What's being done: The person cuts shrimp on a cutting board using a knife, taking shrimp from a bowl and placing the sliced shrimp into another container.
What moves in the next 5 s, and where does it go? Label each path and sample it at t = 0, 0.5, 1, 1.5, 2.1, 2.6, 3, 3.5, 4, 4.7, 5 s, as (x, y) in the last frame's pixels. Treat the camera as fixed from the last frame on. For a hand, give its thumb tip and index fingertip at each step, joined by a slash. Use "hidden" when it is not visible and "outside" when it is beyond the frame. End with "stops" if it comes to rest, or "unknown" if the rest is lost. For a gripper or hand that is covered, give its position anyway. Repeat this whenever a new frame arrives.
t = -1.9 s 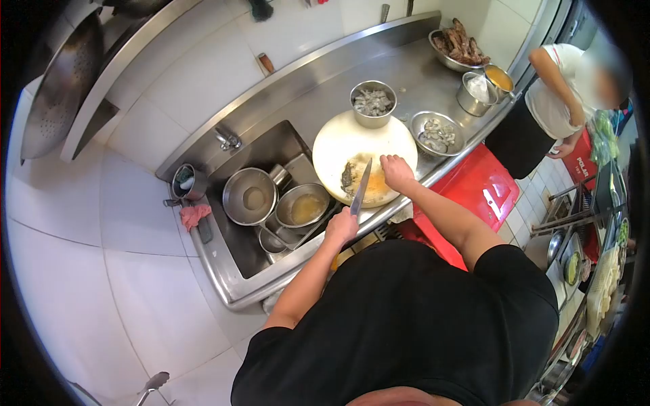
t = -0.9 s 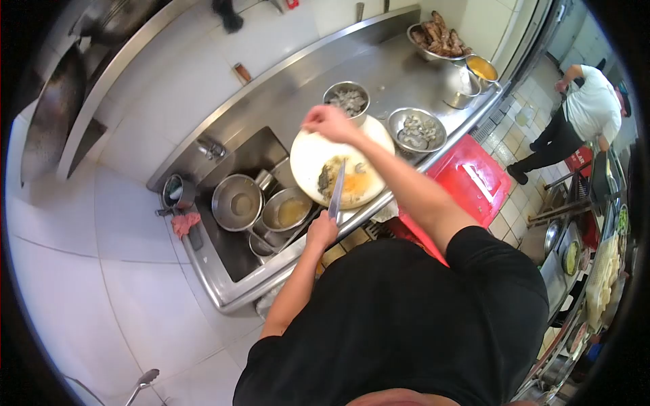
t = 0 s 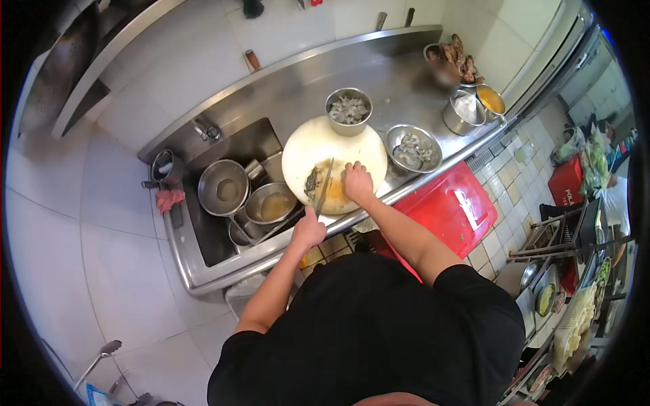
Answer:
yellow-handled chef's knife: (322, 199) (330, 197) (340, 184) stops
raw peeled shrimp: (345, 175) (360, 172) (367, 177) hidden hidden hidden hidden hidden (362, 177) stops
left hand: (318, 221)/(311, 212) (339, 222)/(328, 208) (346, 197)/(338, 185) outside (326, 383)/(341, 385) (320, 372)/(335, 369) (337, 346)/(351, 338) (338, 274)/(341, 270) (350, 232)/(342, 227) (343, 237)/(336, 234) (351, 213)/(341, 204)
right hand: (344, 177)/(351, 169) (364, 169)/(366, 166) (373, 174)/(370, 171) (363, 176)/(366, 169) (366, 180)/(364, 171) (364, 179)/(364, 171) (366, 182)/(364, 173) (364, 182)/(365, 172) (390, 112)/(391, 105) (383, 100)/(383, 99) (382, 102)/(381, 101)

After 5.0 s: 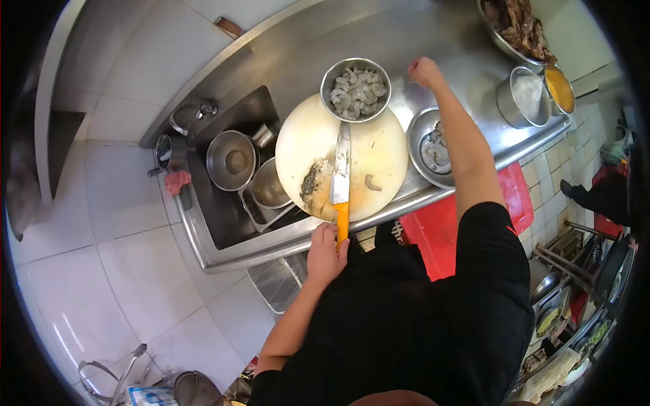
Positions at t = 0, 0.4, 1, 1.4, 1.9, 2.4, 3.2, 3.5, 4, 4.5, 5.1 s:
yellow-handled chef's knife: (341, 189) (341, 188) (322, 221) (321, 234) (332, 231) (331, 243) (298, 250) (321, 237) (320, 246) (317, 252) (305, 236)
raw peeled shrimp: (371, 184) (371, 184) (356, 192) (345, 197) (345, 200) (345, 196) (347, 203) (347, 210) (343, 201) (344, 203) (344, 207)
left hand: (346, 238)/(335, 227) (352, 229)/(336, 216) (313, 240)/(315, 239) (312, 247)/(314, 248) (323, 242)/(327, 245) (322, 256)/(327, 254) (290, 264)/(292, 265) (311, 254)/(314, 252) (309, 260)/(315, 257) (307, 264)/(312, 263) (290, 256)/(288, 253)
right hand: (414, 67)/(413, 64) (361, 94)/(353, 80) (356, 185)/(367, 180) (349, 201)/(348, 194) (348, 201)/(346, 195) (347, 198)/(348, 193) (350, 202)/(346, 194) (350, 210)/(351, 203) (344, 202)/(348, 196) (343, 202)/(347, 197) (342, 208)/(347, 201)

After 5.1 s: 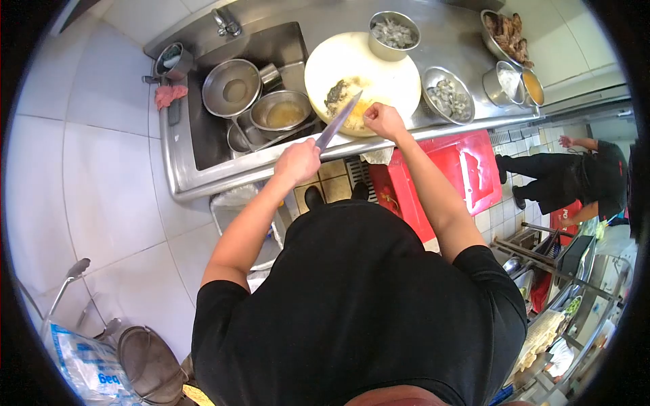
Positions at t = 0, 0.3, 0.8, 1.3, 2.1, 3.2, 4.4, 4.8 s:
yellow-handled chef's knife: (324, 140) (317, 139) (332, 143) (350, 140) (337, 152) (335, 166) (329, 154) (336, 154)
raw peeled shrimp: (367, 118) (383, 78) hidden hidden hidden hidden hidden hidden
raw peeled shrimp: hidden hidden hidden (446, 95) (370, 110) (365, 112) stops
left hand: (316, 147)/(309, 148) (307, 150)/(301, 153) (323, 157)/(318, 160) (347, 150)/(341, 155) (334, 154)/(337, 158) (331, 169)/(334, 177) (328, 152)/(327, 160) (329, 151)/(325, 158)
right hand: (367, 116)/(370, 113) (383, 75)/(386, 74) (440, 100)/(443, 95) (443, 96)/(447, 90) (373, 115)/(376, 105) (366, 110)/(369, 111) (370, 110)/(369, 108) (370, 115)/(370, 109)

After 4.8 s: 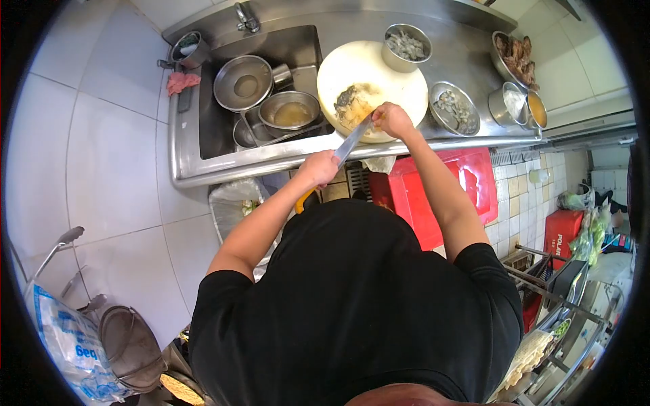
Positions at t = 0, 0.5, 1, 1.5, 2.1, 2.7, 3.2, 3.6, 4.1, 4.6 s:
yellow-handled chef's knife: (340, 155) (335, 154) (334, 152) (341, 151) (329, 136) (340, 148) (352, 149) (333, 132) (344, 151) (350, 146)
raw peeled shrimp: hidden hidden hidden hidden hidden hidden (435, 112) (430, 92) (378, 114) (375, 117)
left hand: (334, 153)/(329, 159) (331, 153)/(326, 162) (330, 152)/(325, 158) (333, 153)/(329, 161) (325, 143)/(318, 150) (334, 153)/(330, 161) (346, 156)/(340, 161) (330, 137)/(324, 144) (341, 152)/(342, 159) (348, 144)/(349, 151)
right hand: (377, 121)/(378, 116) (375, 119)/(377, 114) (375, 120)/(377, 117) (377, 125)/(382, 122) (381, 127)/(385, 124) (437, 63)/(441, 63) (434, 116)/(442, 114) (430, 91)/(430, 91) (381, 117)/(383, 110) (379, 115)/(378, 108)

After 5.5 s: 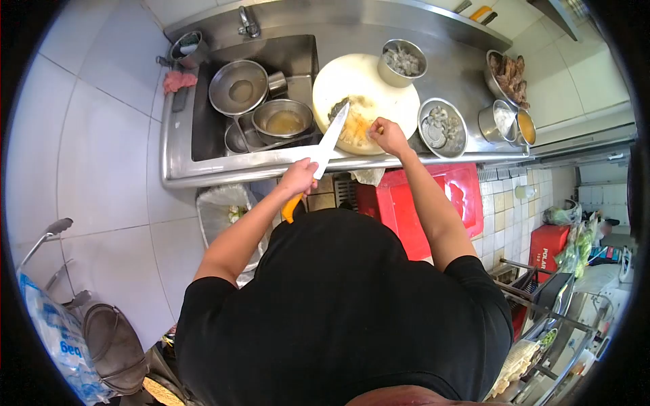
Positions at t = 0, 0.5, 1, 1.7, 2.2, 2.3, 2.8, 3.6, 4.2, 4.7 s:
yellow-handled chef's knife: (322, 157) (338, 149) (340, 160) (340, 161) (327, 139) (329, 144) (334, 152) (312, 180) (317, 157) (318, 150)
raw peeled shrimp: hidden hidden hidden (433, 126) (367, 115) (366, 127) (360, 128) stops
left hand: (317, 161)/(318, 169) (330, 154)/(322, 159) (334, 164)/(327, 172) (336, 168)/(328, 173) (325, 144)/(318, 150) (325, 148)/(321, 155) (332, 150)/(332, 158) (305, 182)/(307, 189) (314, 156)/(310, 166) (309, 156)/(304, 166)
right hand: (373, 131)/(375, 128) (384, 136)/(388, 132) (435, 90)/(444, 84) (436, 124)/(434, 122) (372, 117)/(377, 113) (365, 126)/(372, 119) (364, 129)/(363, 123) stops

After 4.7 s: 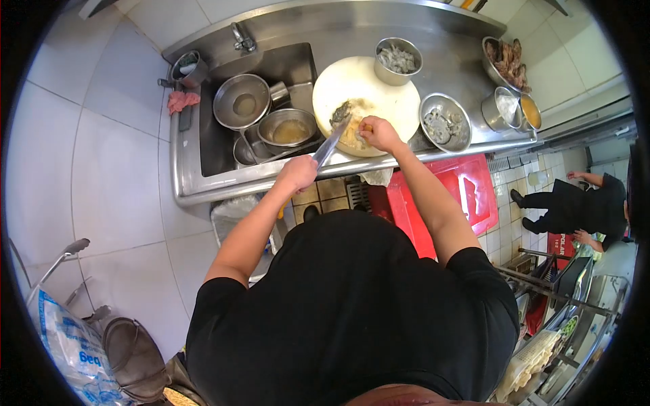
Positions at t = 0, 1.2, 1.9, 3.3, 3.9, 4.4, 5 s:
yellow-handled chef's knife: (322, 156) (328, 160) (331, 158) (330, 144) (346, 161) (338, 178) (337, 169)
raw peeled shrimp: (360, 135) (369, 144) (369, 143) hidden hidden hidden hidden
raw peeled shrimp: hidden hidden hidden (374, 114) (370, 130) stops
left hand: (313, 163)/(310, 173) (323, 164)/(318, 174) (327, 166)/(321, 175) (327, 151)/(320, 160) (343, 160)/(344, 168) (335, 179)/(335, 188) (332, 169)/(333, 177)
right hand: (363, 131)/(364, 128) (376, 142)/(378, 136) (373, 140)/(379, 137) (375, 121)/(377, 112) (371, 129)/(372, 125) (372, 126)/(372, 124) (376, 130)/(377, 127)

